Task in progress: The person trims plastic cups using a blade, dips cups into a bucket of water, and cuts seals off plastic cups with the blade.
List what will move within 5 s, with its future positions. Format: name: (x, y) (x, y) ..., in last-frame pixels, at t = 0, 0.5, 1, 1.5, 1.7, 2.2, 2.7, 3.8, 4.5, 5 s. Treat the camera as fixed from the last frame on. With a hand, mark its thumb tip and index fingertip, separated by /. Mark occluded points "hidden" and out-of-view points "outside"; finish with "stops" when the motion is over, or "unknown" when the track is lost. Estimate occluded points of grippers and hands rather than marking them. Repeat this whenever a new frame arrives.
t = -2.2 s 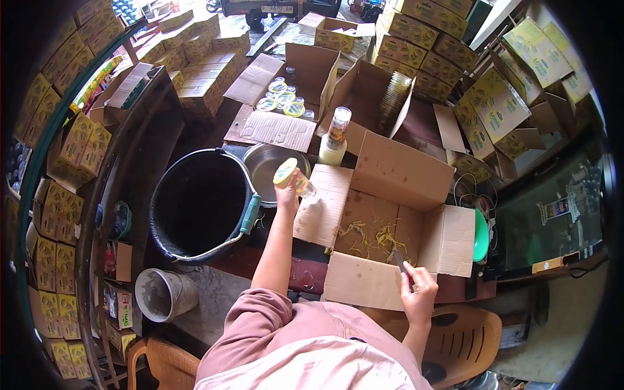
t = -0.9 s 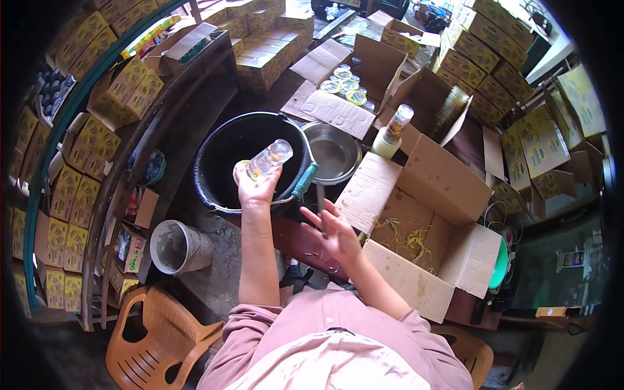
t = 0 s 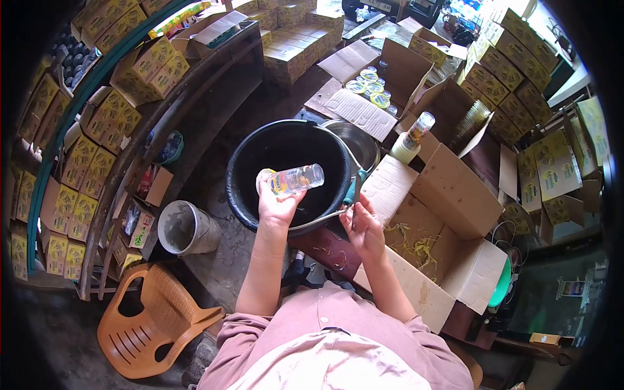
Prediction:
clear plastic cup with yellow seal: (291, 180) (302, 187) (306, 195) (312, 198) (314, 194) (306, 186) (305, 190) (302, 188) (284, 206) (305, 184)
flat metal blade: (354, 201) (404, 179) (369, 149) (359, 138) (360, 145) (418, 191) (442, 228) (447, 233) (437, 225) (404, 199)
black bucket with green handle grip: (290, 176) (303, 189) stops
left hand: (262, 174)/(281, 168) (274, 182)/(292, 175) (279, 190)/(294, 183) (285, 189)/(302, 184) (290, 186)/(305, 180) (289, 181)/(305, 170) (292, 185)/(302, 177) (293, 170)/(303, 171) (307, 214)/(283, 211) (309, 202)/(292, 166)
right hand: (358, 206)/(358, 193) (408, 183)/(407, 177) (369, 153)/(372, 150) (359, 143)/(362, 139) (361, 152)/(363, 146) (418, 200)/(421, 191) (442, 237)/(446, 228) (447, 243)/(452, 236) (439, 237)/(443, 229) (407, 218)/(413, 201)

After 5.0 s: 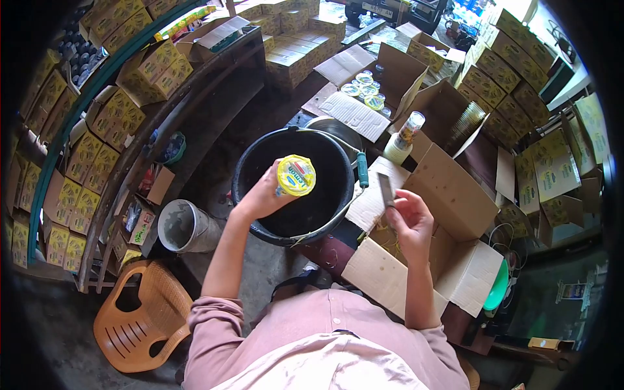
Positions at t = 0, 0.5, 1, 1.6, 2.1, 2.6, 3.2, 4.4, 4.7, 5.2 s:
clear plastic cup with yellow seal: (293, 178) (293, 197) (291, 197) (295, 199) (295, 199) (296, 188) (279, 175) (283, 220) (283, 214) (293, 193)
flat metal blade: (386, 191) (305, 191) (298, 195) (302, 197) (301, 196) (362, 195) (406, 236) (416, 236) (426, 232) (437, 235)
left hand: (296, 196)/(281, 161) (304, 213)/(297, 183) (306, 213)/(291, 183) (305, 213)/(294, 183) (306, 214)/(295, 181) (304, 198)/(295, 173) (284, 189)/(291, 179) (286, 231)/(274, 218) (290, 222)/(274, 211) (301, 197)/(287, 184)
right hand: (389, 210)/(395, 194) (325, 199)/(306, 190) (317, 200)/(295, 193) (328, 208)/(311, 197) (320, 206)/(303, 197) (375, 205)/(369, 192) (410, 250)/(417, 238) (416, 251)/(426, 238) (422, 249)/(433, 238) (432, 250)/(441, 239)

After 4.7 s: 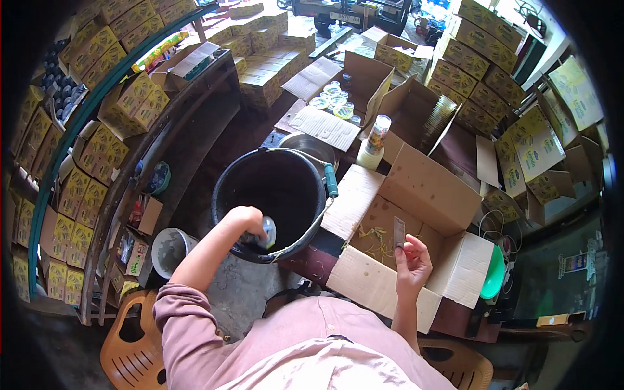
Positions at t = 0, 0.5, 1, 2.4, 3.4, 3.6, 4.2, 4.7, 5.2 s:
clear plastic cup with yellow seal: (261, 232) (268, 211) (288, 188) (401, 239) (401, 241) (402, 248) (410, 236) (406, 240) (408, 242)
flat metal blade: (399, 233) (412, 234) (406, 225) (415, 240) (435, 235) (441, 232) (438, 238) (445, 240) (445, 242)
left hand: (268, 240)/(253, 230) (276, 214)/(262, 203) (299, 197)/(289, 177) (398, 263)/(401, 222) (395, 267)/(405, 230) (389, 274)/(407, 243) (400, 258)/(406, 217) (399, 261)/(406, 226) (400, 263)/(407, 225)
right hand: (397, 250)/(407, 237) (409, 250)/(417, 238) (398, 243)/(408, 229) (427, 253)/(429, 243) (425, 245)/(440, 222) (422, 246)/(434, 224) (433, 247)/(443, 227) (429, 247)/(443, 226) (435, 248)/(450, 226)

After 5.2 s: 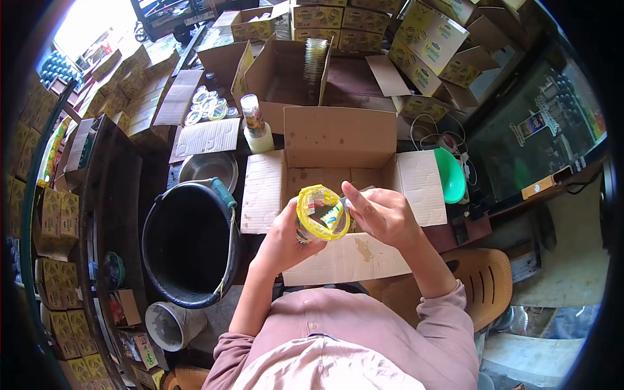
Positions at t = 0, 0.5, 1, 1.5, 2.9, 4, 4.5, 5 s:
clear plastic cup with yellow seal: (321, 214) (316, 220) (306, 213) (304, 211) (303, 215) (312, 227) (311, 241) (310, 230)
flat metal blade: (355, 198) (347, 193) (335, 200) (332, 199) (329, 202) (322, 213) (324, 211) (320, 207)
left hand: (325, 239)/(308, 199) (322, 252)/(322, 214) (320, 242)/(297, 196) (315, 237)/(288, 199) (311, 239)/(288, 201) (317, 260)/(317, 216) (303, 276)/(329, 250) (288, 252)/(331, 230)
right hand: (351, 206)/(346, 181) (340, 207)/(335, 188) (349, 206)/(346, 202) (342, 209)/(338, 204) (343, 208)/(339, 207) (330, 222)/(321, 205) (325, 226)/(317, 208) (331, 215)/(325, 207)

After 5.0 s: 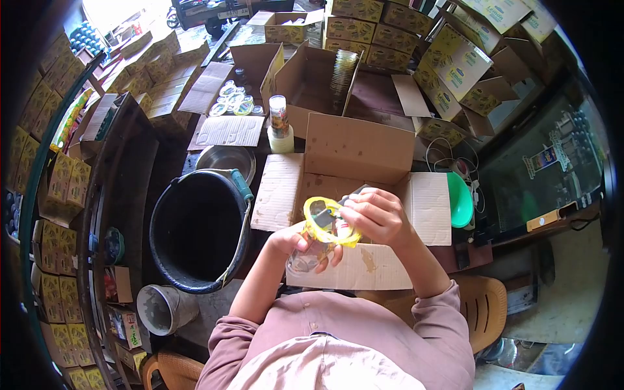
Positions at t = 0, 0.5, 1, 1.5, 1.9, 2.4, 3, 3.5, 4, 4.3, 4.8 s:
clear plastic cup with yellow seal: (325, 229) (332, 206) (341, 210) (345, 221) (343, 229) (334, 232) (332, 233) (331, 185) (345, 209) (341, 220) (335, 217)
flat metal blade: (337, 209) (339, 197) (347, 200) (349, 206) (355, 202) (350, 200) (365, 188) (414, 183) (390, 193) (364, 212) (417, 177)
left hand: (302, 247)/(344, 233) (343, 225)/(325, 187) (349, 232)/(340, 194) (343, 251)/(354, 227) (330, 254)/(358, 242) (306, 230)/(343, 252) (301, 229)/(343, 251) (343, 201)/(326, 181) (343, 224)/(343, 190) (335, 233)/(342, 201) (334, 245)/(338, 206)
right hand: (346, 218)/(343, 209) (356, 202)/(353, 193) (360, 204)/(360, 186) (358, 209)/(360, 196) (352, 217)/(356, 200) (348, 213)/(347, 205) (377, 191)/(379, 191) (408, 183)/(412, 174) (391, 217)/(392, 194) (379, 228)/(362, 206) (411, 203)/(400, 155)

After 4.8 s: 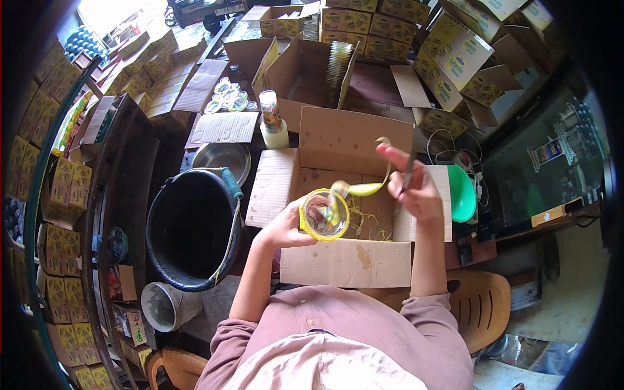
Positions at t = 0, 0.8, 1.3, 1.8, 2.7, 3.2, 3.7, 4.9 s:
clear plastic cup with yellow seal: (324, 214) (298, 187) (297, 204) (304, 207) (309, 222) (311, 228) (316, 234) (314, 236)
flat metal blade: (408, 173) (362, 188) (339, 212) (343, 215) (346, 224) (350, 221) (349, 220) (342, 215)
left hand: (322, 244)/(327, 203) (306, 213)/(285, 177) (315, 228)/(285, 192) (324, 242)/(299, 196) (335, 248)/(299, 203) (336, 259)/(304, 208) (332, 269)/(314, 213) (327, 271)/(318, 213)
right hand: (401, 201)/(389, 149) (354, 201)/(358, 195) (331, 224)/(337, 220) (334, 227)/(341, 222) (336, 235)/(346, 228) (341, 235)/(347, 225) (346, 230)/(348, 221) (341, 227)/(344, 218)

